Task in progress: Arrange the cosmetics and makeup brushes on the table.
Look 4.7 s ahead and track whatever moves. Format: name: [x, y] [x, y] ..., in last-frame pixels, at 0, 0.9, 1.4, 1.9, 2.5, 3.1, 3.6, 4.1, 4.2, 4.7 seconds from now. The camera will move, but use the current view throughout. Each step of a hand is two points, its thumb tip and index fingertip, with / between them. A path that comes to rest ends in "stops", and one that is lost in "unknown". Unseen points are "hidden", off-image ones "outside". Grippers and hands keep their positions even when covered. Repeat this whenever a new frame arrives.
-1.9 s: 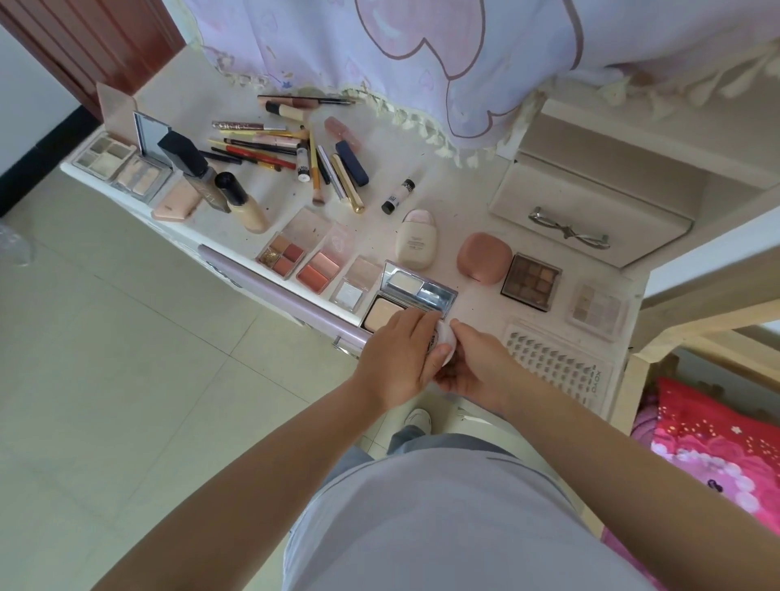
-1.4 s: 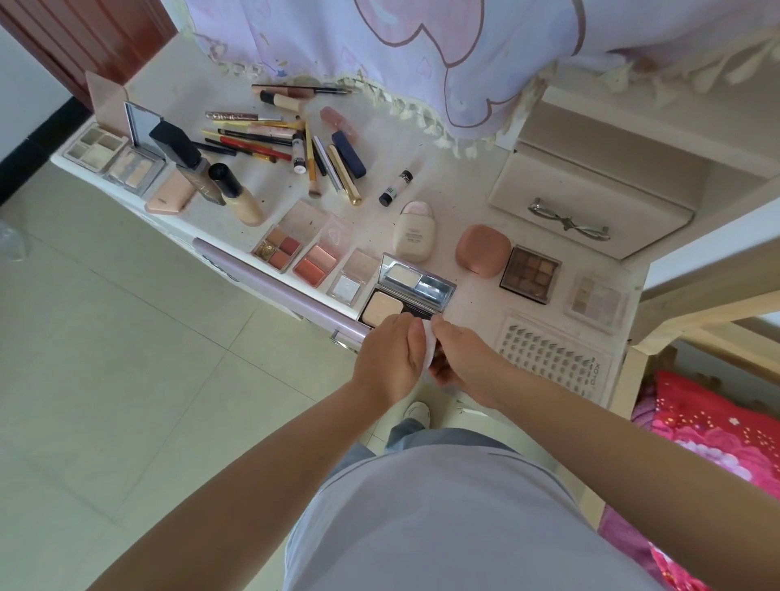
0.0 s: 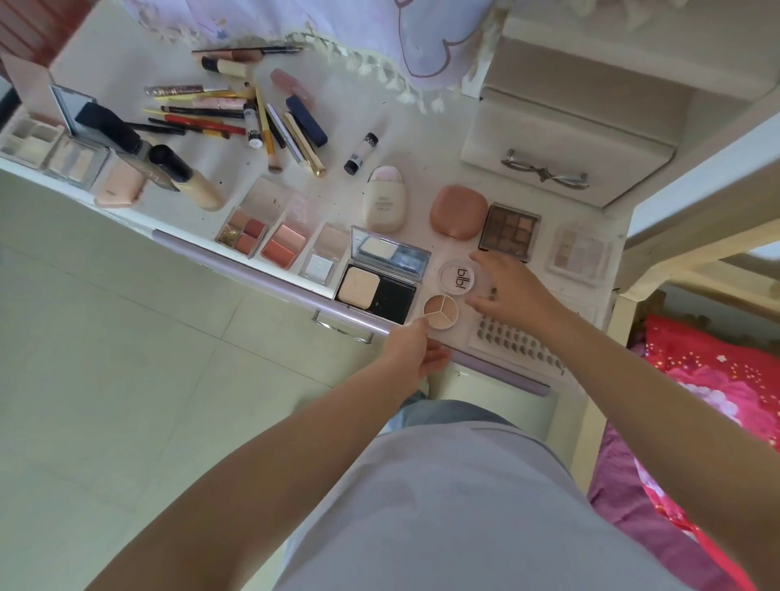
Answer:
clear false eyelash case: [524, 342] [541, 340] [522, 365] [557, 311] [570, 329] [536, 380] [527, 401] [531, 389] [531, 386] [543, 361]
left hand: [428, 320]/[439, 334] [486, 370]/[511, 272] [475, 362]/[525, 286] [502, 339]/[529, 256] [503, 352]/[495, 286] [476, 406]/[463, 353] [478, 429]/[463, 366] [486, 415]/[462, 349] [489, 408]/[463, 348] [500, 384]/[474, 340]
right hand: [464, 296]/[467, 250] [507, 394]/[523, 298] [491, 392]/[520, 294] [523, 365]/[526, 266] [571, 339]/[539, 269] [570, 262]/[562, 274] [557, 267]/[558, 278] [580, 276]/[568, 237] [581, 276]/[571, 232] [576, 284]/[563, 236]

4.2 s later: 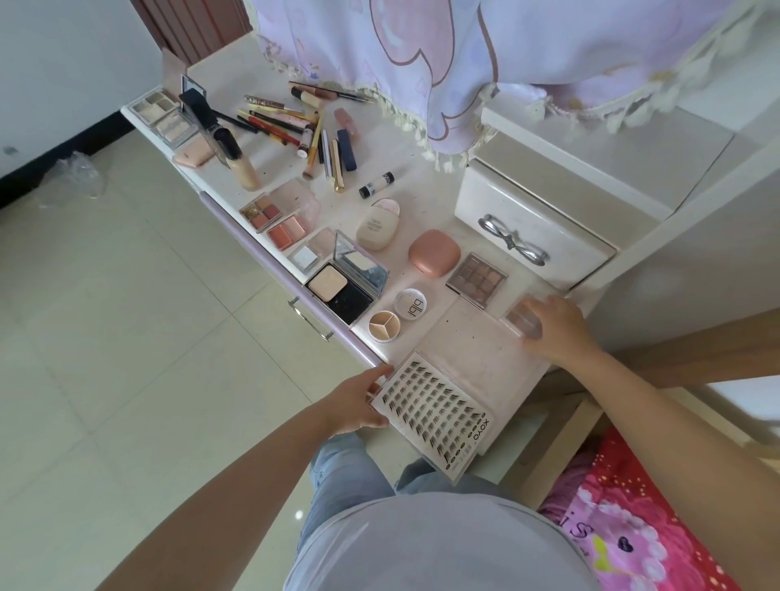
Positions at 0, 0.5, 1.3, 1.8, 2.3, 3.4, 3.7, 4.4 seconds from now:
clear false eyelash case: [431, 416] [452, 399] stops
clear pastel eyeshadow palette: [526, 319] [512, 322] [496, 335] [515, 335] [507, 279] [593, 194] [544, 263] [524, 350]
left hand: [390, 424]/[394, 367] [409, 406]/[405, 363] [465, 357]/[475, 312] [502, 369]/[496, 300] [473, 281]/[464, 267] [538, 236]/[544, 143] [484, 280]/[500, 224] [498, 357]/[497, 332]
right hand: [519, 341]/[525, 301] [506, 343]/[510, 299] [490, 368]/[482, 322] [502, 374]/[492, 314] [521, 295]/[517, 254] [608, 128]/[561, 147] [643, 169]/[577, 231] [575, 305]/[572, 334]

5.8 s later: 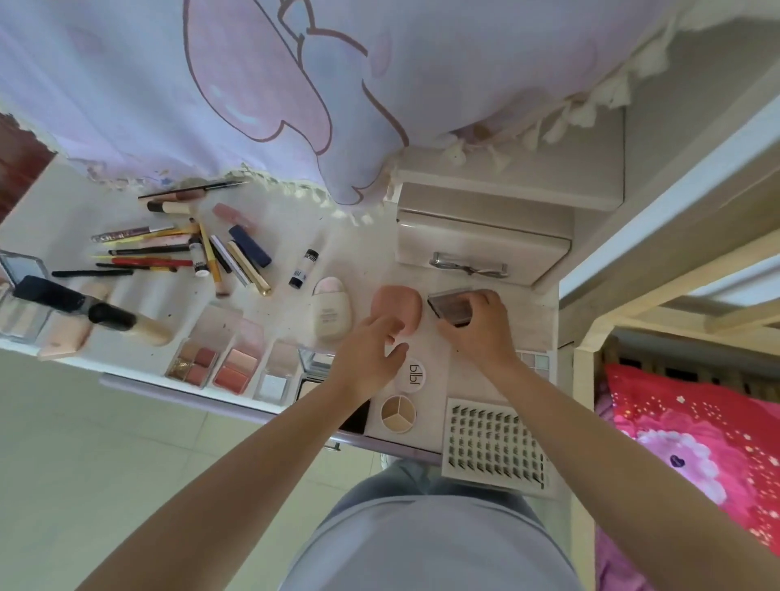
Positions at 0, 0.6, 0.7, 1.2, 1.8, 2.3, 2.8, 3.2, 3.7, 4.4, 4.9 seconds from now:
brown nine-pan eyeshadow palette: [452, 307] [481, 336] [485, 333] [478, 329] [473, 326] [477, 286] [461, 271] [442, 289] [456, 340] [476, 369] [477, 370]
left hand: [403, 340]/[401, 320] [465, 341]/[445, 300] [462, 323]/[445, 299] [447, 342]/[454, 299] [461, 352]/[464, 295] [444, 301]/[439, 250] [442, 276]/[448, 259] [427, 304]/[429, 271] [452, 364]/[455, 309] [457, 380]/[454, 348] [448, 383]/[450, 350]
right hand: [439, 320]/[460, 301] [518, 347]/[495, 313] [514, 338]/[502, 313] [489, 348]/[494, 321] [489, 350]/[489, 323] [518, 321]/[499, 275] [501, 267]/[487, 260] [449, 305]/[450, 274] [507, 274]/[482, 310] [499, 294]/[497, 328] [498, 295]/[499, 315]

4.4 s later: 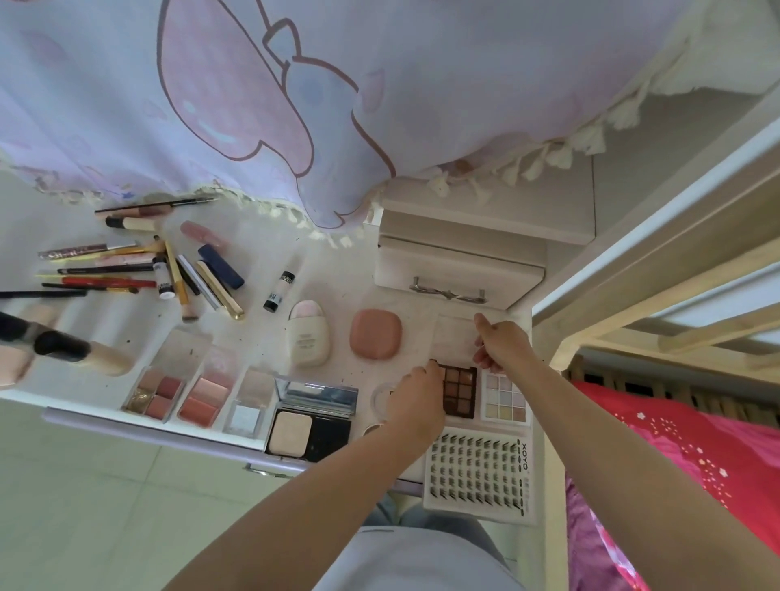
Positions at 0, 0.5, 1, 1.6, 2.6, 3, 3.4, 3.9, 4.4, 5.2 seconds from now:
pink rounded powder compact: [375, 334] [375, 334] [371, 332] [362, 341] [407, 322] [388, 340] [383, 347] stops
cream oval cosmetic bottle: [308, 334] [308, 334] [308, 334] [308, 334] [308, 334] [308, 334] [308, 334] [321, 318] [333, 303] [268, 219]
left hand: [437, 402]/[432, 369] [427, 405]/[429, 371] [348, 342]/[342, 319] [355, 355]/[335, 306] [400, 351]/[382, 277] [368, 367]/[383, 310] [372, 366]/[374, 325] [338, 325]/[318, 304] [344, 332]/[313, 301] [243, 242]/[218, 153]
right hand: [475, 315]/[474, 348] [473, 315]/[475, 335] [386, 349]/[386, 316] [380, 373]/[364, 325] [412, 301]/[391, 284] [418, 264]/[401, 282] [410, 290]/[406, 313] [413, 320]/[411, 328] [392, 299]/[378, 312] [305, 89]/[319, 195]

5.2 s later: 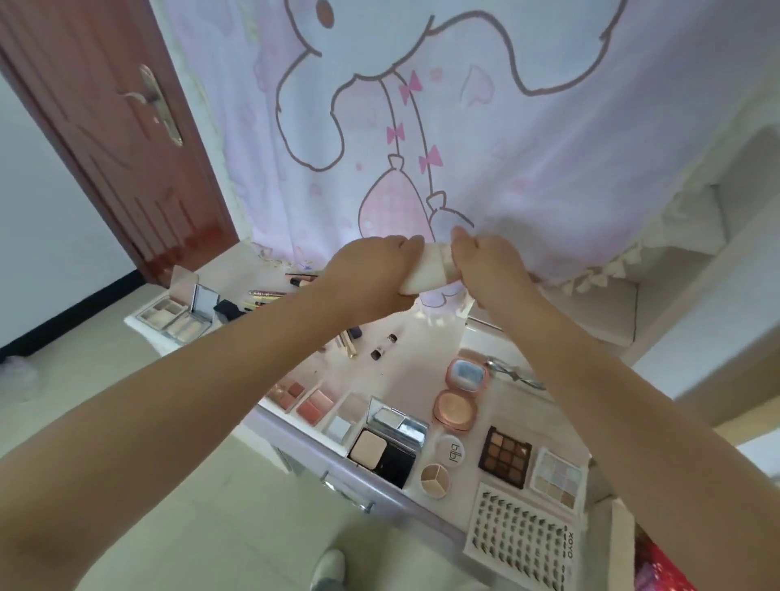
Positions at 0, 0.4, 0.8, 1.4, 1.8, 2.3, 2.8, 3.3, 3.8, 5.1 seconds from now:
cream oval cosmetic bottle: [427, 269] [324, 235] [310, 228] [313, 244] [311, 251] [333, 313] [407, 360] [413, 378] [420, 391] [431, 380]
left hand: [414, 276]/[414, 242] [336, 262]/[332, 254] [328, 249]/[338, 239] [347, 247]/[338, 253] [344, 250]/[336, 255] [362, 312]/[359, 317] [408, 368]/[415, 364] [416, 385]/[412, 383] [406, 382]/[404, 380] [406, 380]/[420, 358]
right hand: [457, 224]/[449, 266] [345, 196]/[365, 219] [348, 240]/[324, 206] [365, 252]/[349, 212] [373, 241]/[347, 230] [382, 318]/[362, 298] [458, 353]/[447, 332] [458, 397]/[448, 387] [449, 392]/[441, 385] [450, 419]/[466, 390]

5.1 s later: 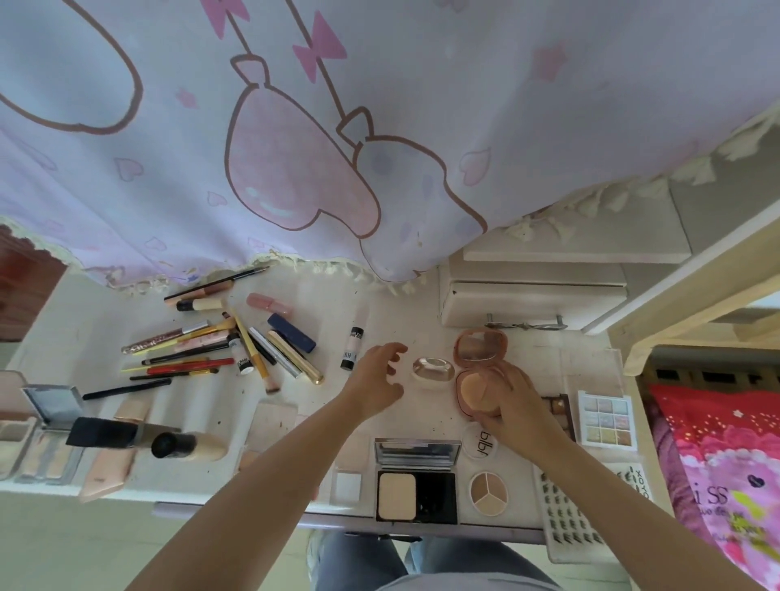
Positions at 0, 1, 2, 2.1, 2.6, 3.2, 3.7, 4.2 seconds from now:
pink rounded powder compact: [480, 392] [436, 409] stops
small pale makeup stick with black ends: [351, 349] [301, 275] [57, 64] [39, 59] outside outside outside [14, 90]
left hand: [400, 385]/[403, 346] [269, 273]/[256, 274] outside outside outside outside outside outside
right hand: [473, 411]/[474, 364] [321, 301]/[289, 298] outside outside outside outside outside outside

